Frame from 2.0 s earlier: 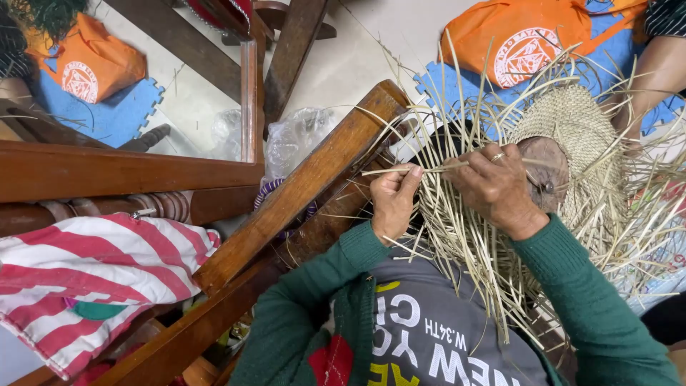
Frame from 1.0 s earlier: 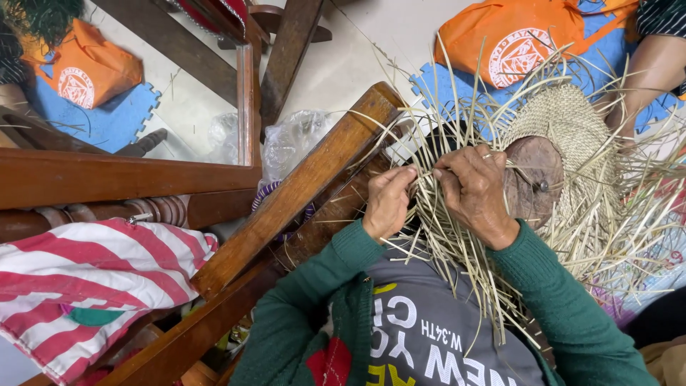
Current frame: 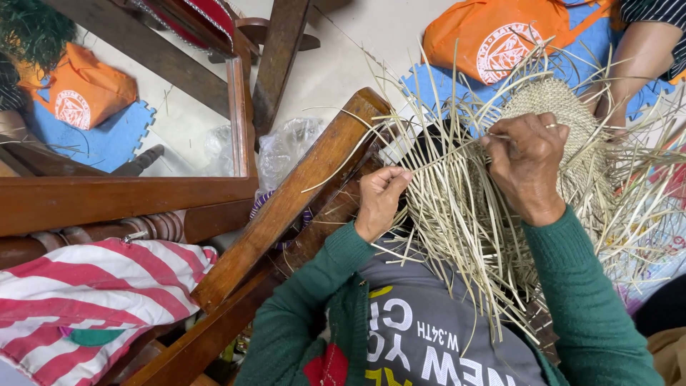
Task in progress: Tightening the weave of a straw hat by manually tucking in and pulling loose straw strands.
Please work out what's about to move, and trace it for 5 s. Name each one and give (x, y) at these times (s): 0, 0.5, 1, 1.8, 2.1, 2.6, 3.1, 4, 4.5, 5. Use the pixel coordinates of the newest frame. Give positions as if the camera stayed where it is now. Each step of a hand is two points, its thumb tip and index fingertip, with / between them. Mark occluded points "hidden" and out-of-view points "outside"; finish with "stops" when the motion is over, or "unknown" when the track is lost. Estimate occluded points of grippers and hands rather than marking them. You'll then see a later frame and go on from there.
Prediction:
single straw strand: (445, 157) (428, 165) hidden hidden hidden hidden hidden hidden hidden hidden
left hand: (408, 177)/(413, 178) (409, 173)/(413, 177) (406, 179)/(412, 183) (410, 177)/(415, 173) (413, 175)/(421, 181) (413, 172)/(418, 184) (416, 172)/(412, 185) (414, 161)/(417, 174) (421, 165)/(403, 188) (458, 268)/(470, 260)
right hand: (490, 137)/(493, 140) (435, 174)/(446, 164) (426, 177)/(409, 170) (424, 168)/(414, 163) (424, 181)/(416, 182) (425, 178)/(418, 177) (433, 169)/(423, 172) (438, 213)/(432, 212) (438, 300)/(431, 291) (463, 277)/(466, 282)

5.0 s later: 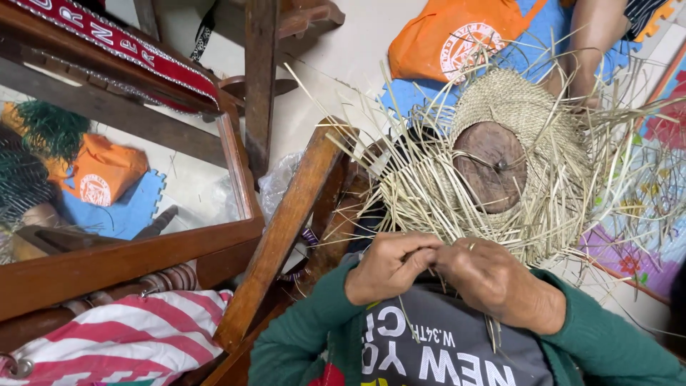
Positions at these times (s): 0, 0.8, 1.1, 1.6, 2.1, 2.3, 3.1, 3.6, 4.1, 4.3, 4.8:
left hand: (434, 257)/(444, 247) (410, 218)/(420, 224) (409, 212)/(413, 213) (443, 223)/(445, 224) (466, 232)/(480, 229) (452, 230)/(465, 227) (377, 243)/(384, 245) (381, 262)/(388, 269) (432, 282)/(437, 293) (437, 293)/(439, 305) (419, 232)/(442, 223)
right hand: (443, 264)/(444, 268) (445, 241)/(435, 247) (567, 256)/(563, 247) (589, 364)/(608, 344) (443, 258)/(431, 247) (395, 264)/(385, 265) (377, 242)/(354, 254) (352, 259)/(340, 274) (353, 256)/(347, 268) (361, 263)/(355, 273) (466, 197)/(469, 194)

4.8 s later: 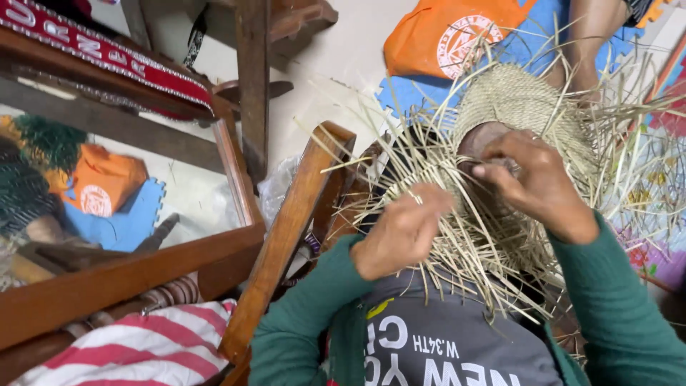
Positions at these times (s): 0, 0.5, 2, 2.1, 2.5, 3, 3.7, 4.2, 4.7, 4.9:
woven straw hat on wooden form: (491, 172) (538, 128) (531, 128) (530, 130) (541, 114) (535, 117) (536, 120) (541, 116) (533, 123) (535, 120)
left hand: (425, 218)/(450, 209) (475, 136)/(443, 132) (463, 141)/(442, 148) (466, 141)/(441, 137) (490, 131)/(455, 134) (469, 138)/(456, 149) (464, 136)/(456, 142) (464, 134)/(453, 142) (455, 135)/(453, 141) (445, 140)/(451, 141)
right hand: (476, 178)/(480, 174) (483, 170)/(484, 164) outside unknown

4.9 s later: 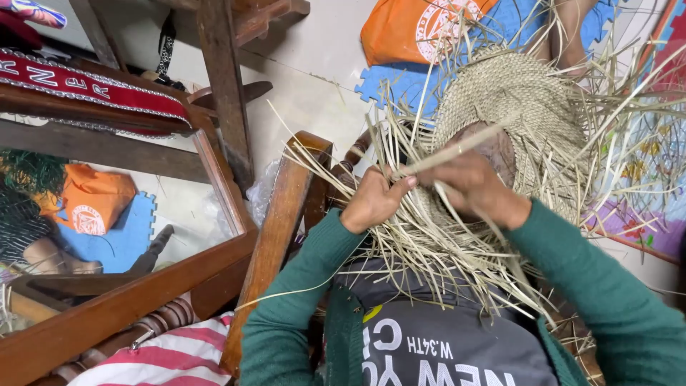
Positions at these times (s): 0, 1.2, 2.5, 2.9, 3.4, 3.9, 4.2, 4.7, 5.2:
left hand: (408, 183)/(414, 181) (417, 179)/(402, 180) (427, 164)/(427, 168) (422, 173)/(419, 177) (420, 172)/(415, 164) (424, 169)/(422, 159) (415, 171)/(418, 175) (416, 170)/(421, 173) (421, 168)/(424, 177)
right hand: (434, 188)/(418, 179) (430, 170)/(431, 177) (451, 181)/(441, 181) (436, 152)/(439, 154) (433, 161)/(432, 157) (434, 177)/(433, 175) (453, 169)/(444, 165) (426, 142)/(425, 148) (433, 156)/(437, 157)

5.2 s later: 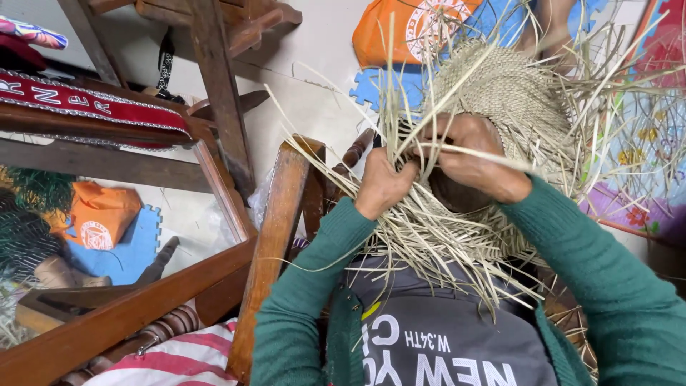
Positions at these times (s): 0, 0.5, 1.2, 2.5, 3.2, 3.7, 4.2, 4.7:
left hand: (411, 164)/(415, 173) (418, 161)/(409, 175) (421, 168)/(412, 167) (409, 163)/(401, 164) (423, 175)/(408, 156) (423, 162)/(408, 158) (423, 169)/(413, 164) (419, 166)/(417, 160)
right hand: (422, 151)/(426, 153) (440, 200)/(417, 197) (414, 142)/(421, 162) (457, 235)/(446, 240) (426, 154)/(419, 155) (427, 146)/(425, 145) (425, 158)/(426, 159) (448, 129)/(441, 129)

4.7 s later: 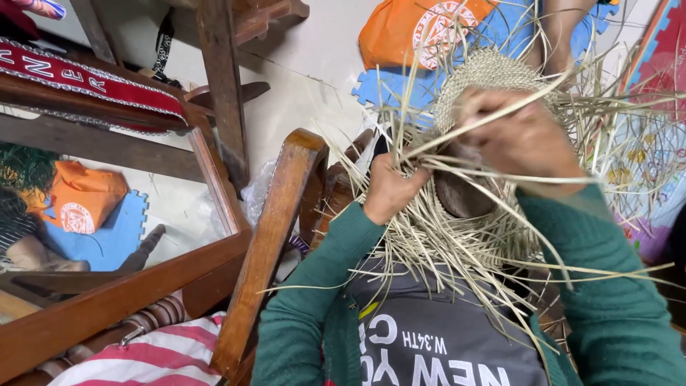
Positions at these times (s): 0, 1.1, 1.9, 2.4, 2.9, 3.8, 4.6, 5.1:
left hand: (426, 167)/(425, 161) (428, 167)/(421, 161) (430, 166)/(429, 158) (433, 167)/(426, 161) (426, 155)/(419, 164) (405, 166)/(407, 176) (403, 170)/(403, 183) (415, 166)/(405, 170)
right hand: (465, 131)/(458, 130) (434, 157)/(432, 152) (456, 142)/(451, 138) (446, 160)/(449, 155) (444, 150)/(450, 154) (437, 142)/(439, 132) (422, 177)/(413, 171) (416, 156)/(413, 141)

